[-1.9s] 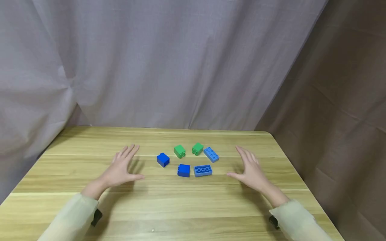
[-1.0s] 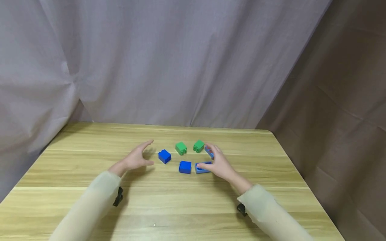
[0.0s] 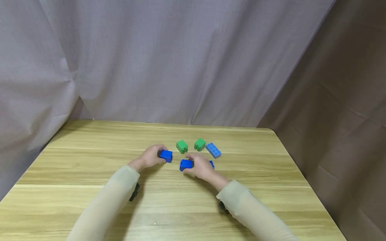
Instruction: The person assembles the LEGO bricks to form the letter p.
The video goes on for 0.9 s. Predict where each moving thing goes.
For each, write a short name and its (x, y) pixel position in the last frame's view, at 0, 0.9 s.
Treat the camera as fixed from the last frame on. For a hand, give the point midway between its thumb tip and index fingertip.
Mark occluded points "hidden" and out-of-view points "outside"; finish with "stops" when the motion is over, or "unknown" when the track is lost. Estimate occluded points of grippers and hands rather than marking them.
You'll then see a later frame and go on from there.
dark blue square brick: (186, 165) (199, 160)
left hand: (173, 156) (176, 164)
right hand: (190, 162) (205, 159)

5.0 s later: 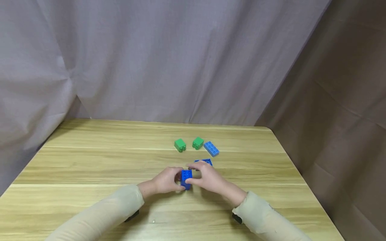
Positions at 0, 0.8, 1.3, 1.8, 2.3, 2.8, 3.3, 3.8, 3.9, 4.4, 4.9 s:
light blue flat rectangular brick: (204, 162) (204, 162) (204, 162) (204, 162) (203, 164) (207, 158) (212, 158) (210, 156) (210, 156) (201, 163) (195, 171)
left hand: (192, 183) (194, 182) (195, 181) (195, 182) (194, 182) (195, 182) (195, 181) (196, 175) stops
right hand: (192, 174) (191, 175) (197, 166) (212, 160) (211, 164) (214, 157) (215, 154) (215, 155) (215, 155) (204, 161) (197, 169)

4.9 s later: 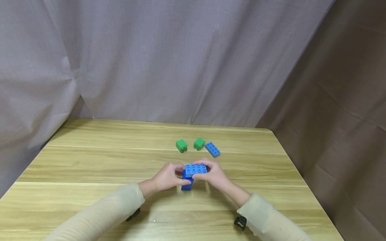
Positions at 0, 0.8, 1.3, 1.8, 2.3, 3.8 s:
right hand: (198, 169) (196, 172) (196, 173) (192, 169) (191, 171) (199, 143)

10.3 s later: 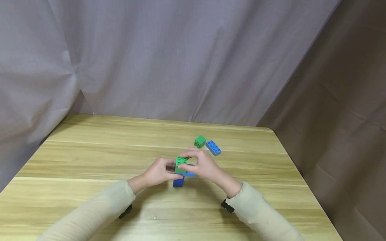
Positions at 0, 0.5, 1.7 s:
right hand: (185, 162) (189, 162) (211, 137)

